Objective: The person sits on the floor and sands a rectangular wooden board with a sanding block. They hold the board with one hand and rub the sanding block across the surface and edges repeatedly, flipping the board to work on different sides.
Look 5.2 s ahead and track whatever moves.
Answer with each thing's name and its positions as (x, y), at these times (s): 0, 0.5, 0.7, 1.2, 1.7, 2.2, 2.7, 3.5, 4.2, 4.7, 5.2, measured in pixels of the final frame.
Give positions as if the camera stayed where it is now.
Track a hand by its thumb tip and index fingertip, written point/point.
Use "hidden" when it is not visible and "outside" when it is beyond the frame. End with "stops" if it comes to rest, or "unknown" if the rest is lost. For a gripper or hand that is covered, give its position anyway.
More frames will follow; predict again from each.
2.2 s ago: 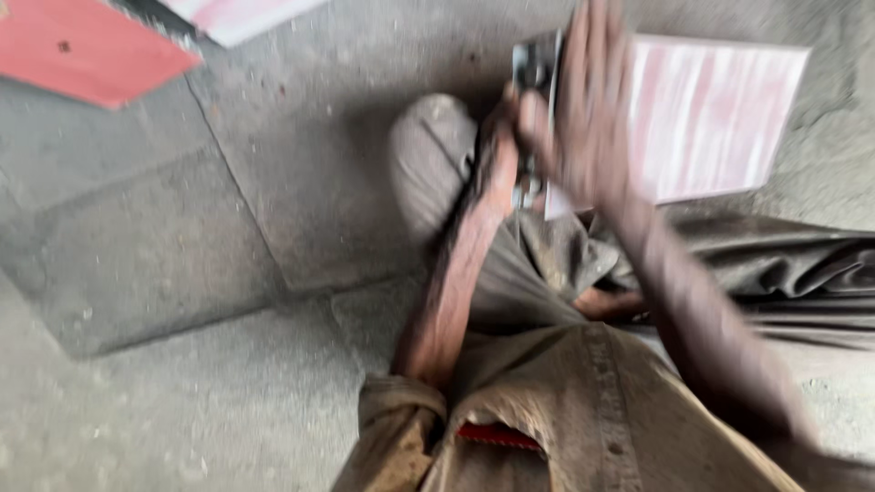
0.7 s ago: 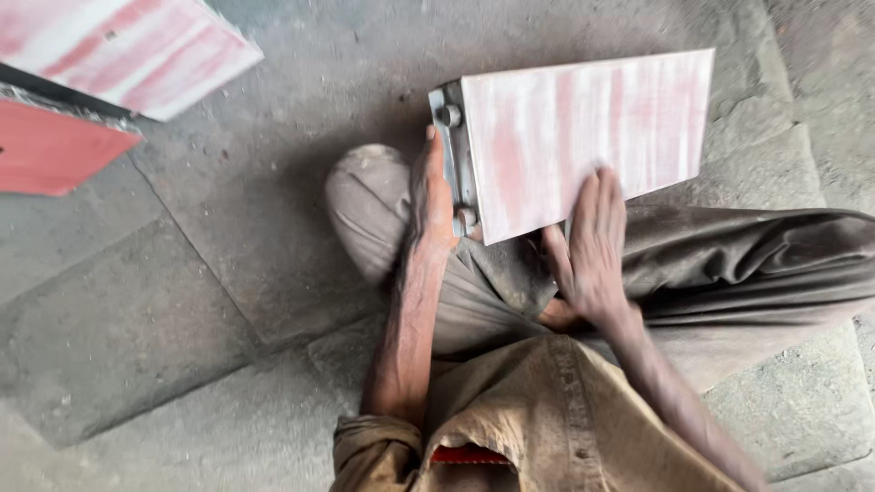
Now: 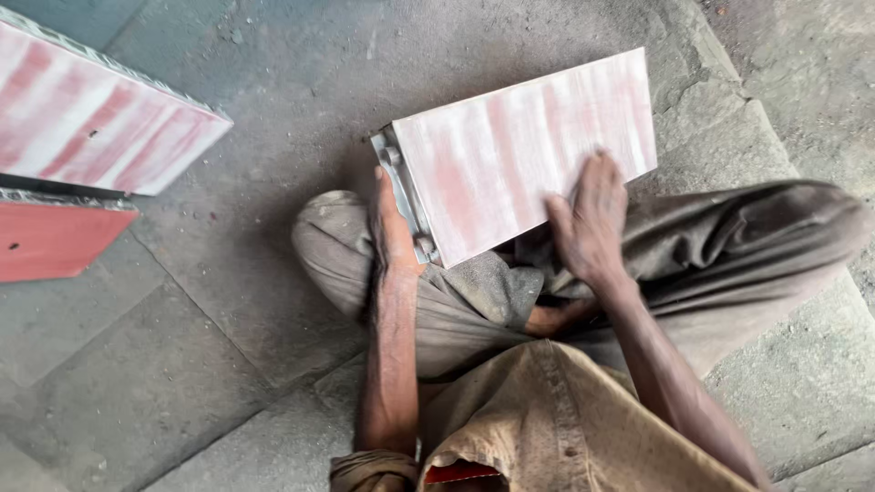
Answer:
pink and white board with bolted metal end: (528, 153) (513, 156) (512, 157) (508, 156) (497, 161) (498, 158) (502, 156) (532, 157) (520, 165) (516, 157) (543, 143)
left hand: (377, 173)/(399, 163) (364, 179)/(387, 165) (362, 180)/(383, 165) (353, 183)/(372, 167) (346, 176)/(367, 160) (346, 181)/(366, 163) (350, 176)/(372, 161) (375, 166)/(405, 151) (369, 162)/(398, 144) (370, 166)/(399, 148) (395, 166)/(421, 156)
right hand: (540, 165)/(590, 115) (573, 106)/(621, 78) (579, 129)/(623, 109) (552, 183)/(595, 161) (544, 186)/(581, 157) (554, 183)/(592, 162) (559, 168)/(598, 148) (552, 95)/(610, 48) (551, 171)/(607, 128) unknown

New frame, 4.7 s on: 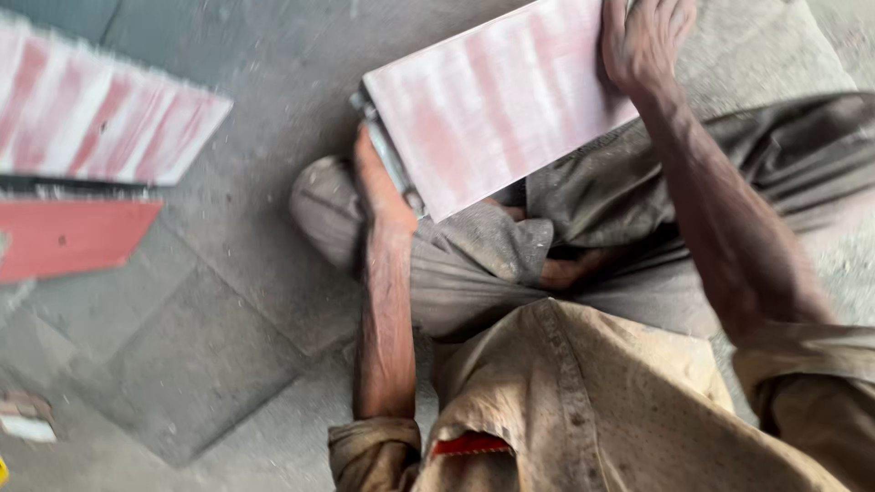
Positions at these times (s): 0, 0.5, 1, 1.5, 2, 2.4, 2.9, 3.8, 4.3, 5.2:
pink and white board with bolted metal end: (517, 98) (546, 77) (560, 59) (560, 58) (560, 64) (549, 71) (535, 90) (512, 104) (516, 90) (538, 79)
flat grey-brown sanding block: hidden hidden (415, 118) (490, 224) (472, 73) (512, 48) (611, 111) (604, 49) (618, 90) hidden
left hand: (361, 128)/(392, 106) (390, 126)/(418, 112) (397, 106)/(428, 86) (396, 107)/(429, 91) (391, 110)/(423, 92) (385, 113)/(416, 94) (372, 123)/(399, 106) (357, 126)/(388, 100) (359, 124)/(389, 100) (364, 129)/(380, 105)

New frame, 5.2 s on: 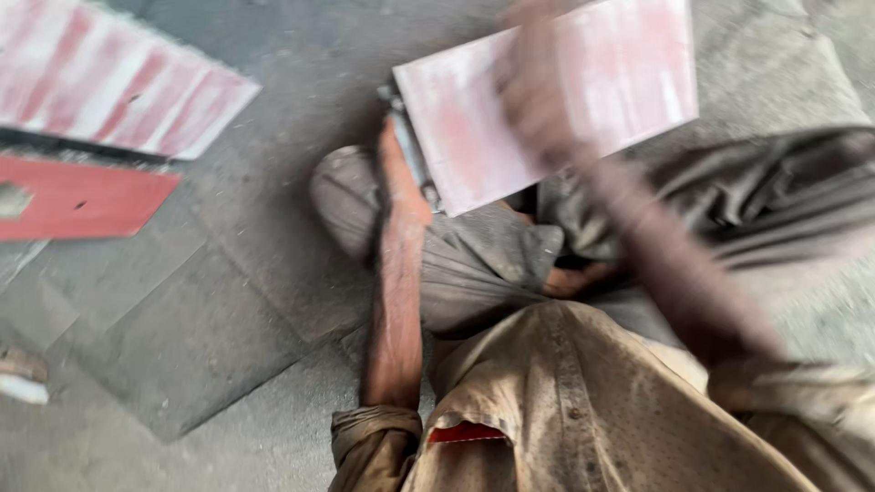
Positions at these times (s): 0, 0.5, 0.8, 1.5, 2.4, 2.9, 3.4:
pink and white board with bolted metal end: (561, 98) (565, 97) (546, 102) (575, 84) (610, 58) (572, 97) (547, 106)
flat grey-brown sanding block: hidden hidden hidden hidden (427, 82) (471, 94) (684, 116)
left hand: (388, 129)/(405, 107) (393, 117)/(427, 103) (386, 111)/(419, 92) (410, 114)/(442, 100) (437, 94)/(474, 85) (406, 119)/(438, 99) (396, 119)/(428, 101)
right hand: (479, 85)/(519, 16) (465, 205)/(484, 138) (519, 131)/(570, 71) outside (418, 123)/(423, 37) (495, 101)/(489, 52) (661, 98)/(704, 70)

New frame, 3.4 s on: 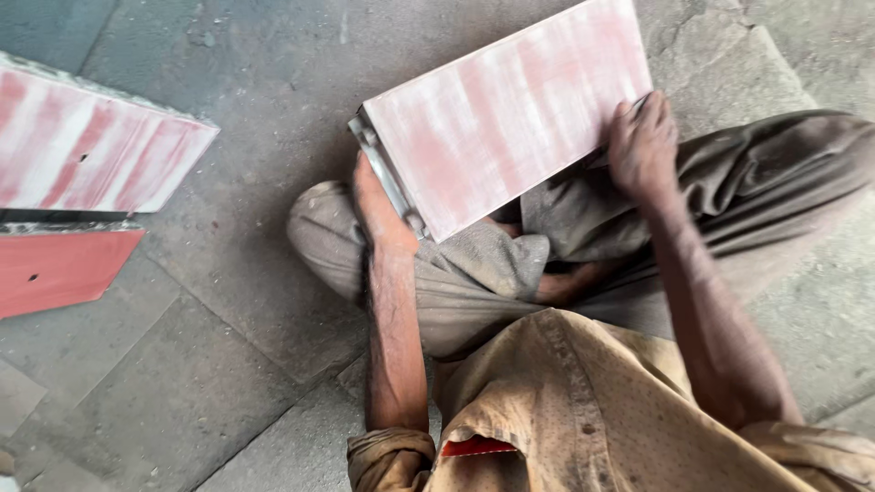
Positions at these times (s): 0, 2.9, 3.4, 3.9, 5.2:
pink and white board with bolted metal end: (509, 116) hidden outside stops
red and white streaked board with green edge: (82, 148) (82, 148) (82, 148) (82, 148) outside
flat grey-brown sanding block: (637, 112) (653, 82) (639, 75) (454, 31) (458, 85)
right hand: (614, 97)/(649, 67) (663, 83)/(660, 42) (642, 65)/(649, 19) (445, 44)/outside (453, 93)/(444, 55)

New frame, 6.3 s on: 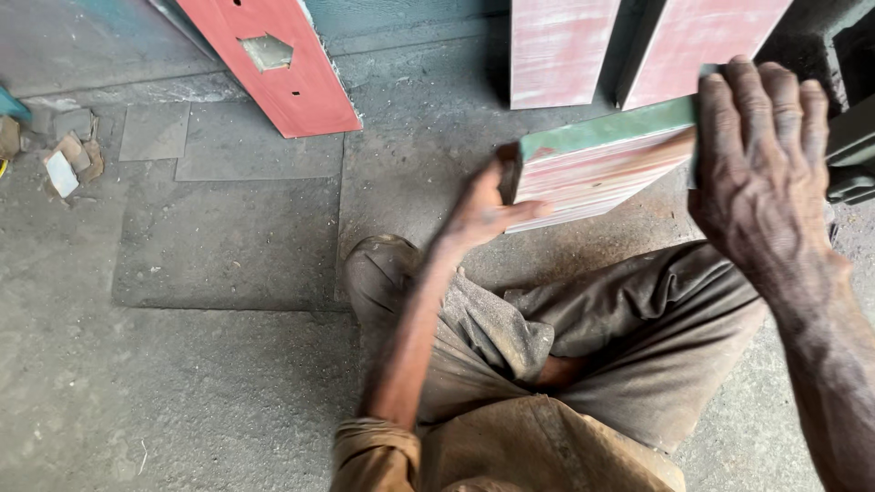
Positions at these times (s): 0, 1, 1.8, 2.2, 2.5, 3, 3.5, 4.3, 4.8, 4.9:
red and white streaked board with green edge: (595, 171) (806, 154) (703, 160) (714, 159) (809, 157) (727, 172) (809, 160) (690, 163) (663, 169) (752, 162)
flat grey-brown sanding block: (706, 126) (679, 200) (701, 211) (712, 216) (725, 221) (872, 191) (682, 188) (652, 172) (635, 163) (632, 161)
left hand: (559, 200)/(540, 126) (688, 172)/(689, 126) (689, 150)/(686, 105) (695, 151)/(698, 96) (706, 168)/(697, 130) (699, 180)/(695, 141) (701, 157)/(706, 118) (685, 149)/(687, 97) (679, 149)/(684, 110) (676, 141)/(681, 103)
right hand: (711, 146)/(721, 94) (754, 188)/(763, 111) (775, 157)/(812, 88) (734, 177)/(775, 113) (716, 194)/(759, 118) (798, 188)/(874, 101) (719, 178)/(767, 115) (755, 131)/(814, 99) (674, 155)/(734, 101) (641, 169)/(687, 106)

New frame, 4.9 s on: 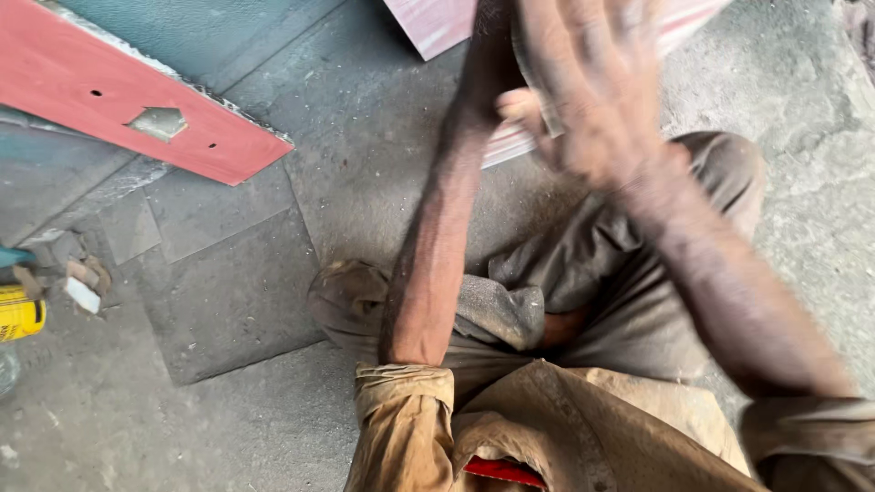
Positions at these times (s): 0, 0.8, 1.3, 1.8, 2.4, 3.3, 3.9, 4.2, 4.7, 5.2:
red and white streaked board with green edge: (670, 27) (630, 56) outside (601, 40) (633, 43) (624, 24) (538, 93) (585, 17) (528, 73) (500, 94)
flat grey-brown sanding block: (536, 82) (796, 39) (590, 126) hidden hidden (499, 150) (668, 55) (475, 159) hidden hidden
left hand: (569, 42)/outside (617, 72)/(593, 21) (615, 55)/(608, 6) (598, 21)/outside (617, 45)/outside (509, 82)/(492, 50) (499, 113)/(478, 80) (501, 91)/(491, 61) (498, 86)/(478, 54) (487, 95)/(464, 56)
right hand: (553, 84)/outside (712, 15)/outside (592, 105)/(608, 11) outside (670, 39)/outside (520, 119)/(480, 53) (666, 22)/outside (492, 114)/(440, 59) (545, 9)/outside (514, 29)/outside

